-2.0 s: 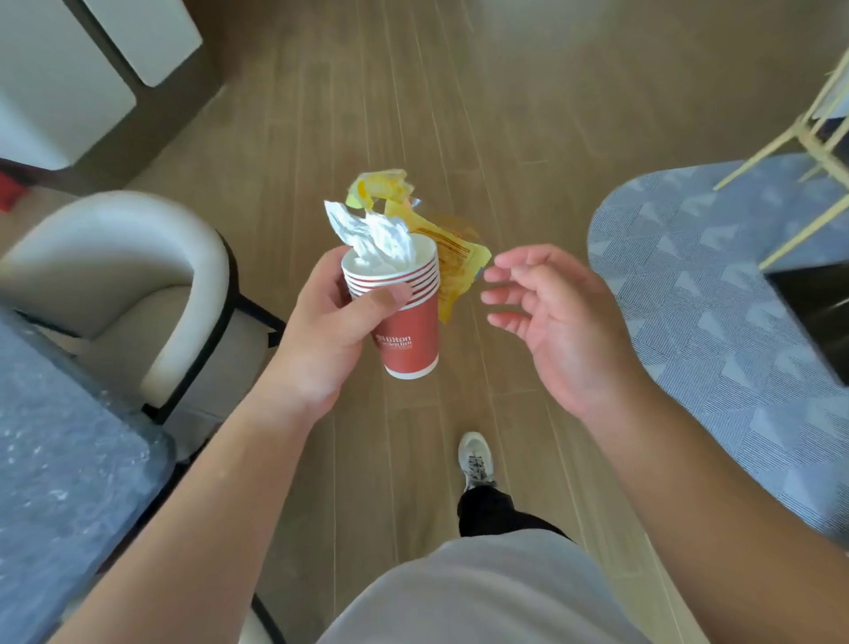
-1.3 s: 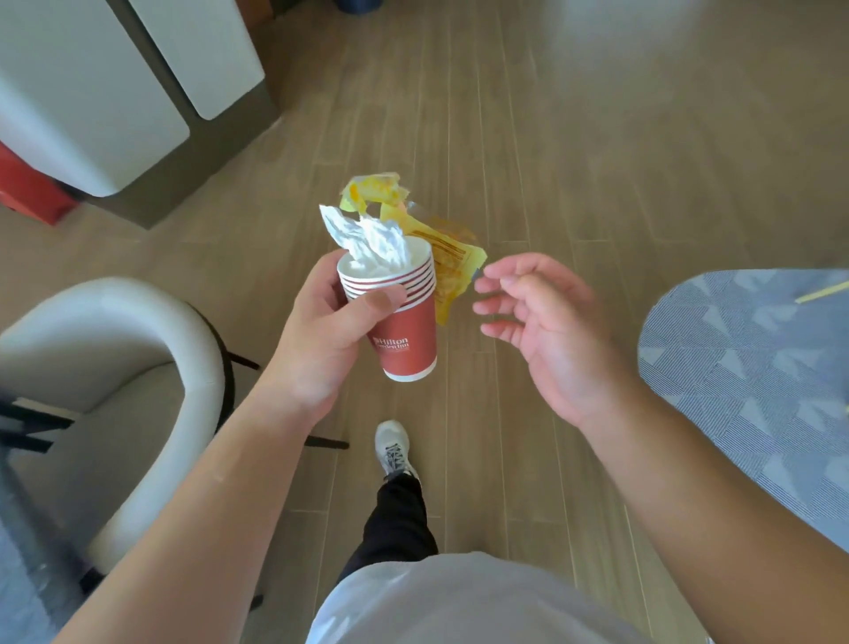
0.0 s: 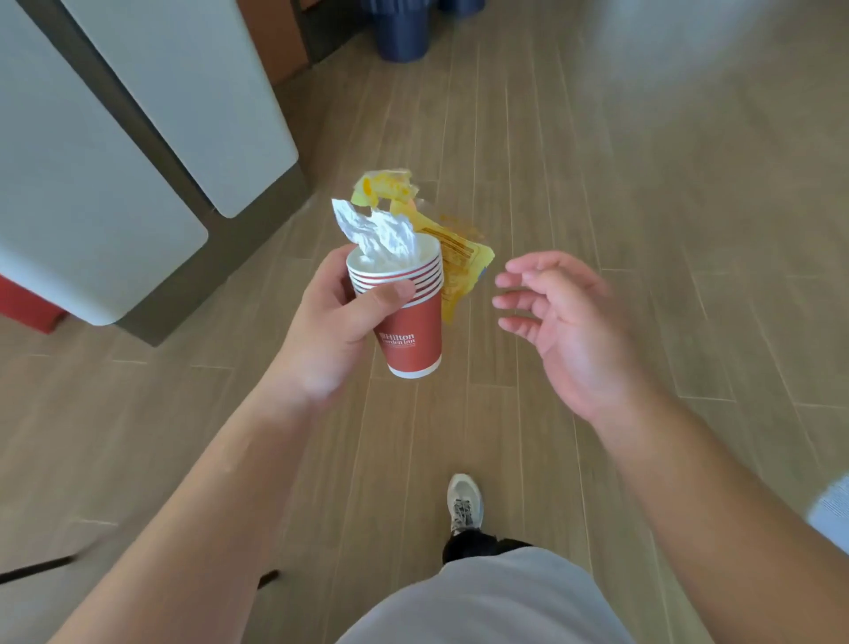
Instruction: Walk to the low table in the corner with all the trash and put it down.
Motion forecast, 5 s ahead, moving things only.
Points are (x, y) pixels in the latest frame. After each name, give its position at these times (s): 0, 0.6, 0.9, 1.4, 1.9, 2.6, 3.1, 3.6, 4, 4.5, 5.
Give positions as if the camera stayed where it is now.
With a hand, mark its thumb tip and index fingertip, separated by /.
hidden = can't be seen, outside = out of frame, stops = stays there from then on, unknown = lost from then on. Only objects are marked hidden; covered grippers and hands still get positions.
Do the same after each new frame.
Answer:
stack of red paper cups stuffed with tissue: (402, 305) (361, 97) (324, 23) outside outside outside outside outside outside stops
yellow plastic snack wrapper: (430, 234) (382, 52) outside outside outside outside outside outside outside stops
left hand: (407, 286)/(398, 255) (359, 64)/(358, 68) outside/(325, 0) outside outside outside outside outside outside outside outside
right hand: (524, 278)/(509, 272) (434, 83)/(424, 79) outside outside outside outside outside outside outside outside outside

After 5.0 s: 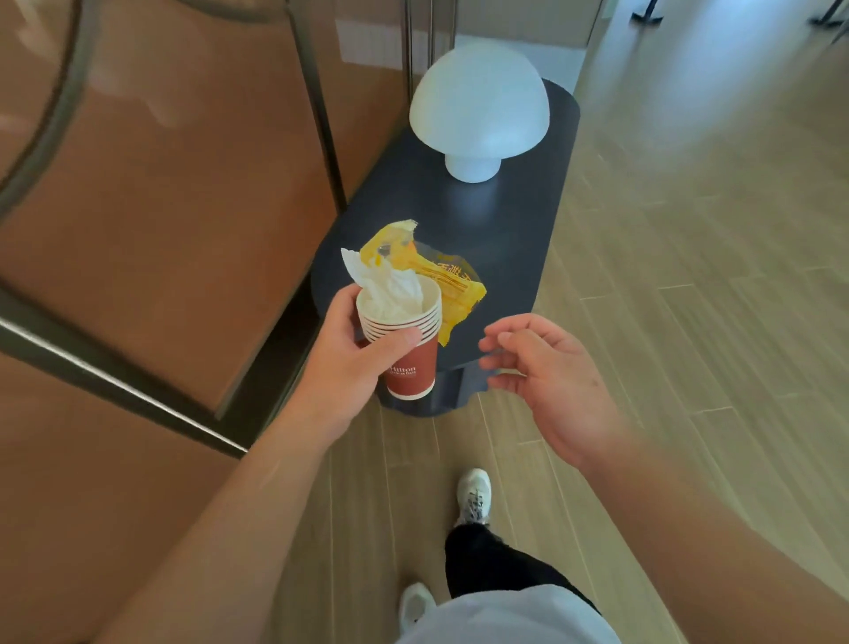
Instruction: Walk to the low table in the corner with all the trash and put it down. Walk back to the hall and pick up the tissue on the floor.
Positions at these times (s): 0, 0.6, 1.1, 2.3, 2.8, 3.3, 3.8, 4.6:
stack of red paper cups stuffed with tissue: (403, 336) (440, 197) (433, 212) (429, 254) stops
yellow plastic snack wrapper: (427, 271) (452, 166) (438, 188) (426, 220) stops
left hand: (416, 332)/(389, 288) (458, 173)/(432, 160) (449, 210)/(428, 189) (443, 259)/(416, 243) (421, 190)/(417, 190) (429, 147)/(435, 150) (437, 107)/(439, 118) (707, 261)/(695, 272)
right hand: (502, 338)/(483, 336) (490, 177)/(478, 176) (471, 188)/(463, 187) (464, 217)/(455, 216) (466, 178)/(457, 179) (478, 138)/(468, 138) (476, 118)/(466, 118) (740, 287)/(731, 273)

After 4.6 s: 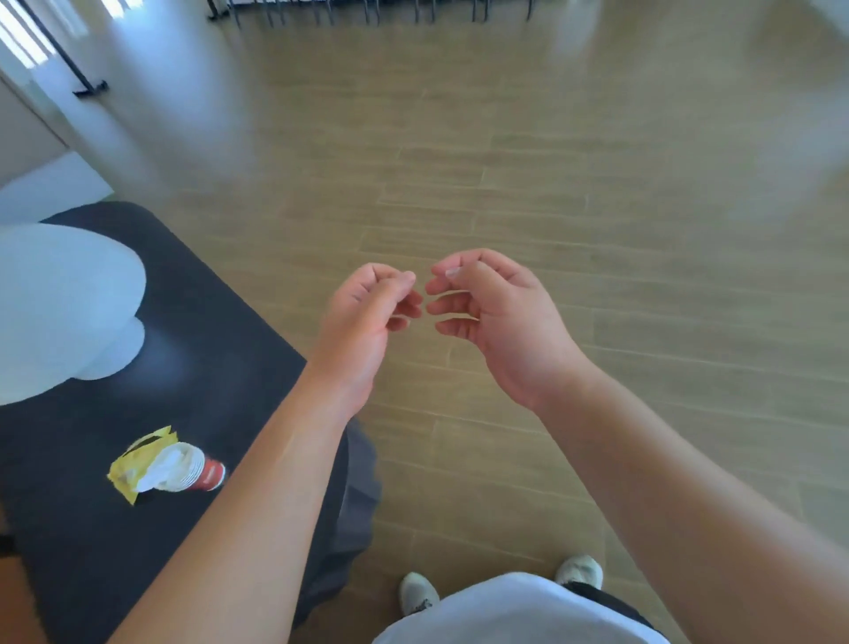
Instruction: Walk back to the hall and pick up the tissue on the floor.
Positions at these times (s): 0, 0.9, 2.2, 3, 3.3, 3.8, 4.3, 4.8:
left hand: (408, 278)/(411, 291) outside outside outside outside outside outside unknown
right hand: (453, 280)/(435, 276) outside outside unknown

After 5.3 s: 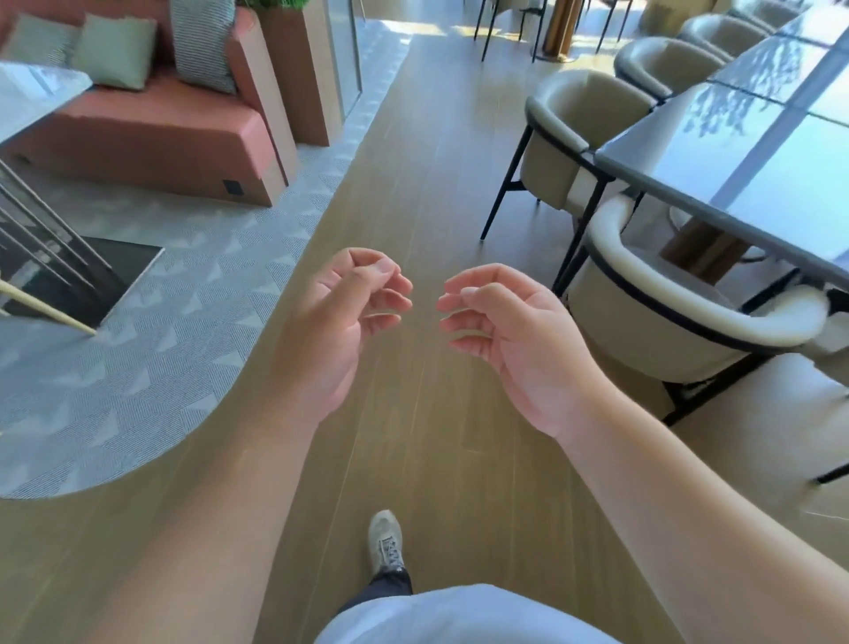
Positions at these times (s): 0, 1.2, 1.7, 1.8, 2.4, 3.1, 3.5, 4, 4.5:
left hand: (384, 265)/(394, 272) outside outside outside outside outside outside outside outside
right hand: (467, 300)/(446, 294) outside outside outside outside outside outside outside outside

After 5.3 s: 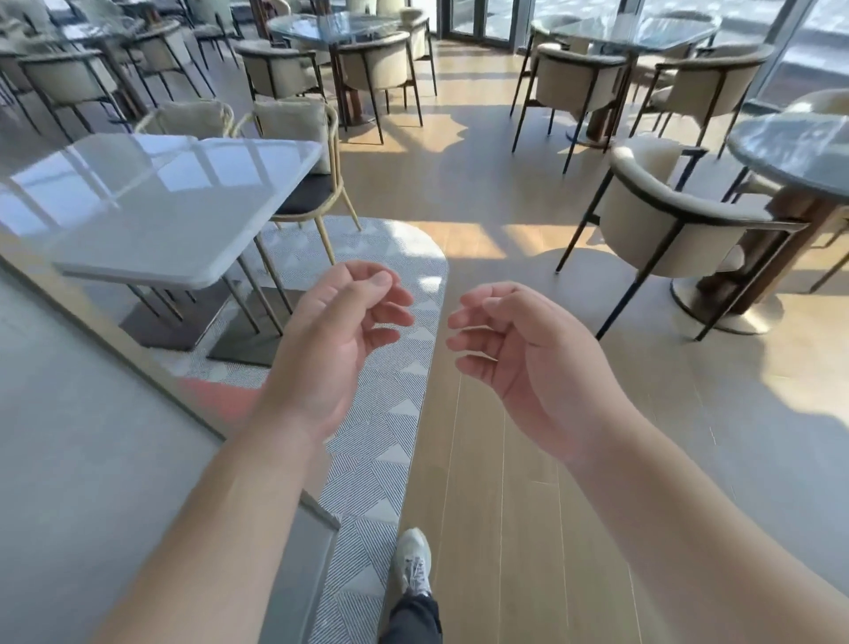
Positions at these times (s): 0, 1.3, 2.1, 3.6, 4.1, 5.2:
left hand: (382, 281)/(389, 281) (431, 29)/(435, 32) (395, 5)/(399, 8) outside outside outside
right hand: (482, 314)/(463, 310) (456, 38)/(449, 34) (418, 4)/(413, 2) outside outside outside

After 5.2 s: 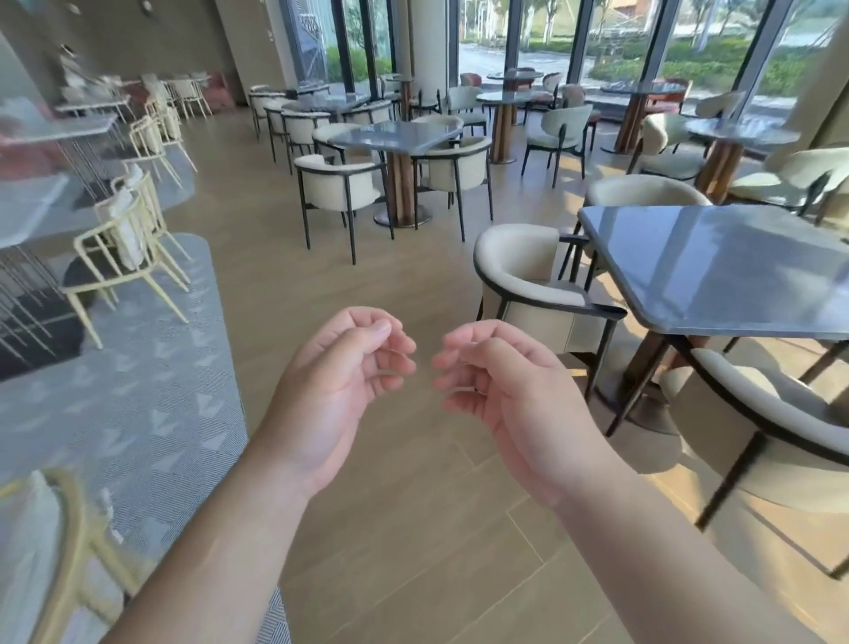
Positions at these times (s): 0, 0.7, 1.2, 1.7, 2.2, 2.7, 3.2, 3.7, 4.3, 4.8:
left hand: (384, 332)/(404, 337) (318, 179)/(323, 182) (352, 152)/(356, 152) (401, 114)/(404, 115) (409, 101)/(413, 105) (420, 86)/(423, 89) (455, 81)/(456, 83) (482, 72)/(483, 73) (493, 66)/(494, 66) (508, 65)/(509, 66)
right hand: (467, 353)/(445, 350) (345, 184)/(335, 183) (371, 150)/(365, 147) (417, 111)/(413, 109) (422, 104)/(419, 102) (428, 87)/(426, 86) (467, 82)/(464, 79) (499, 74)/(496, 72) (504, 65)/(502, 65) (520, 65)/(518, 64)

